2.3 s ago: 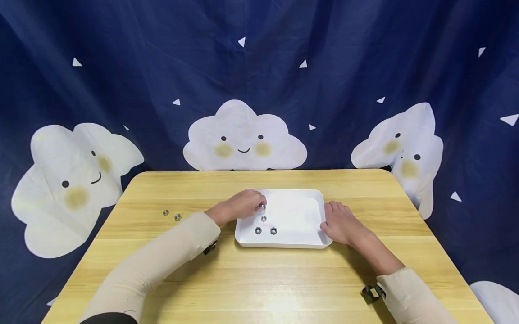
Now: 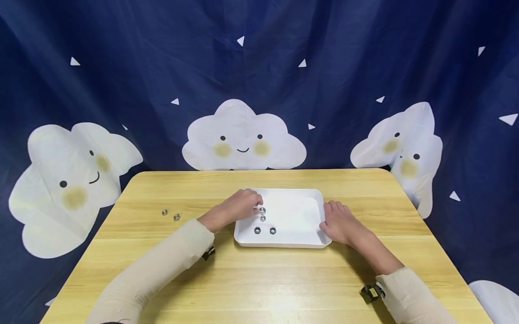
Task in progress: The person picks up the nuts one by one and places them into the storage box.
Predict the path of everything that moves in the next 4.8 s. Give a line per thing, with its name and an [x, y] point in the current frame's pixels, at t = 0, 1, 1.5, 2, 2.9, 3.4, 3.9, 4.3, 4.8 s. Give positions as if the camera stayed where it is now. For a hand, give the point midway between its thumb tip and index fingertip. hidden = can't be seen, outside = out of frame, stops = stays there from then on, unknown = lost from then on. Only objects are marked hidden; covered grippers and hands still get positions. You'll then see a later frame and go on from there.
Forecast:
left hand: [259, 208] [247, 205] [238, 204] [227, 204] [209, 203] [200, 205] [193, 208] [189, 210] [182, 216]

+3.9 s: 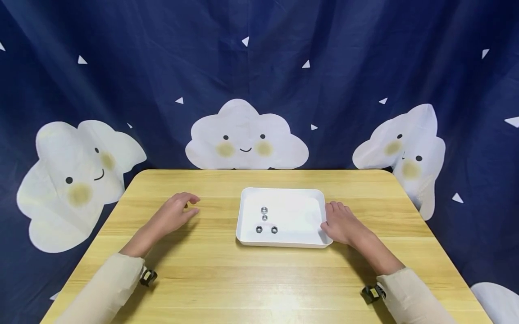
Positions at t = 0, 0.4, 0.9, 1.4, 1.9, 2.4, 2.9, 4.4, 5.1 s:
silver hex nut: [179, 215] [179, 215] [179, 215] [179, 215] [180, 215] [179, 215] [179, 213] [192, 197] [206, 192]
left hand: [196, 206] [192, 208] [185, 214] [180, 216] [178, 214] [178, 215] [177, 215] [189, 198] [206, 192]

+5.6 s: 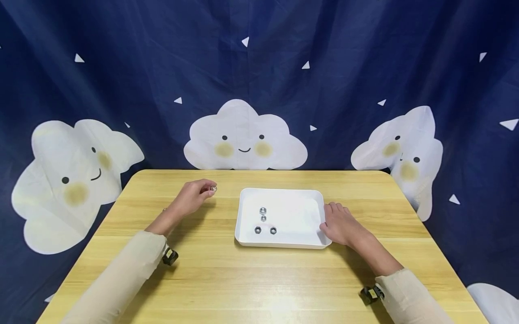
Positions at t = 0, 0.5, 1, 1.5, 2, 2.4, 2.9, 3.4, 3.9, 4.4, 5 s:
silver hex nut: [214, 188] [227, 188] [237, 189] [249, 190] [258, 193] [264, 196] [271, 203] [278, 215] [283, 222] stops
left hand: [213, 189] [227, 188] [237, 189] [248, 192] [257, 195] [263, 198] [270, 205] [277, 217] [281, 224] stops

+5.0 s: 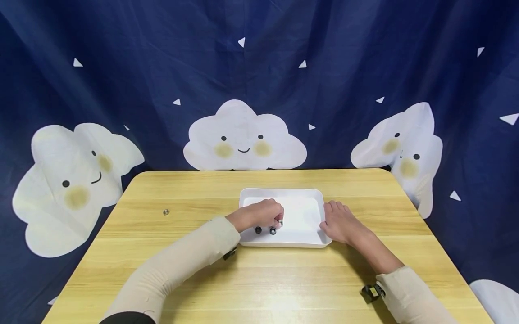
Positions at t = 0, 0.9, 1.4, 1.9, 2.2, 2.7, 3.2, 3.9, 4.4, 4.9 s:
left hand: [278, 227] [274, 219] [268, 216] [262, 213] [257, 208] [249, 204] [241, 204] [227, 203] [216, 203] [202, 204]

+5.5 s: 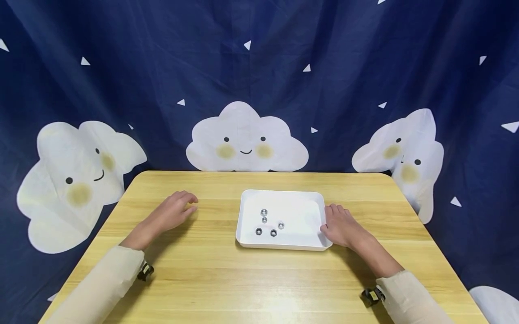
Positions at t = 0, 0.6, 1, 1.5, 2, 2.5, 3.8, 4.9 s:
left hand: [194, 206] [185, 208] [179, 210] [173, 210] [170, 212] stops

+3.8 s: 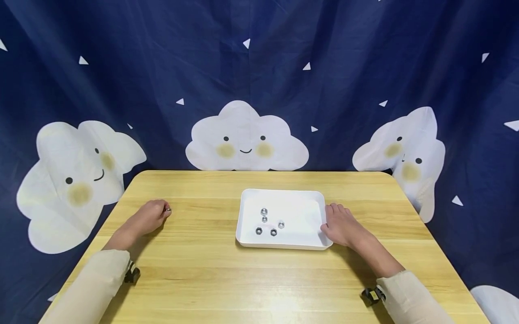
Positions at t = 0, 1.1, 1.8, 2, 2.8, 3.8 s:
silver hex nut: [169, 211] [172, 209] [178, 202] [180, 199] [192, 193] [211, 190]
left hand: [166, 213] [168, 211] [176, 204] [179, 201] [190, 195] [210, 191]

